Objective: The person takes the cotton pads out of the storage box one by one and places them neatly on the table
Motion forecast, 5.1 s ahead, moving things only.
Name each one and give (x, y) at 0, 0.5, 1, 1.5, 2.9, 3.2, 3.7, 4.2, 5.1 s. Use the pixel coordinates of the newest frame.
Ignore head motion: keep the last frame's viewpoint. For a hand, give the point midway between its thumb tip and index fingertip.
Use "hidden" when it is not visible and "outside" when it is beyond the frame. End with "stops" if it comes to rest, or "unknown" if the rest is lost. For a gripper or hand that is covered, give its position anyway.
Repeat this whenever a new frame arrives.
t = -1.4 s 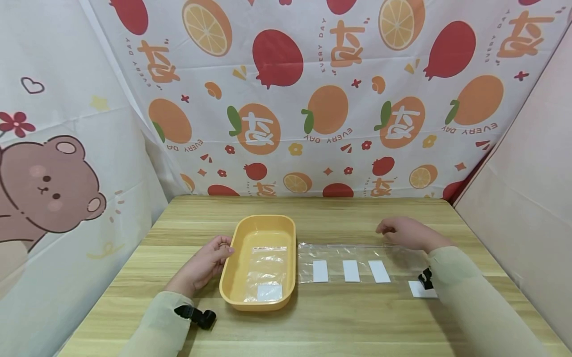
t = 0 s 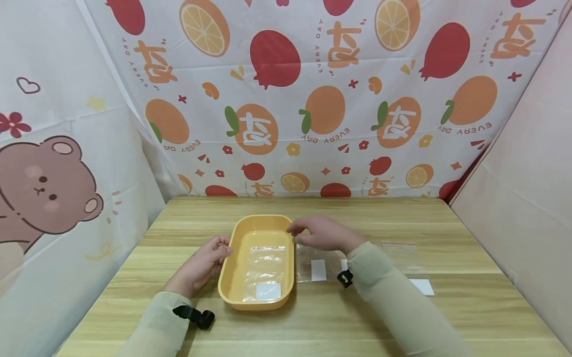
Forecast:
clear zip bag with white cotton pad: (265, 274) (265, 274) (265, 274) (265, 274) (257, 267) (265, 256) (281, 236) (326, 226) (410, 250)
right hand: (276, 237) (259, 245) (249, 251) (249, 256) (239, 249) (248, 239) (269, 221) (312, 210) (390, 240)

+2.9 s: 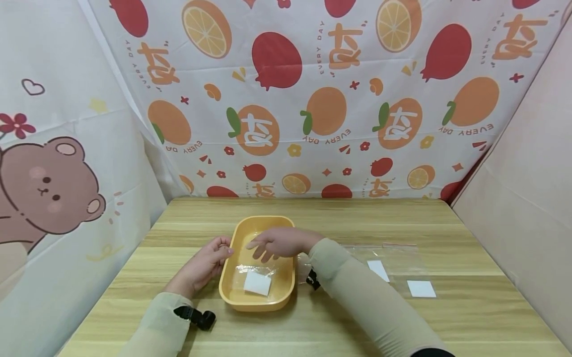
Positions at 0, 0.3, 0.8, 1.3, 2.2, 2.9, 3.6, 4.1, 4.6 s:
clear zip bag with white cotton pad: (258, 268) (266, 257) (283, 237) (327, 227) (412, 251) (448, 283) (451, 278) (453, 276) (449, 273)
right hand: (240, 250) (249, 240) (271, 222) (314, 211) (392, 242) (428, 264) unknown

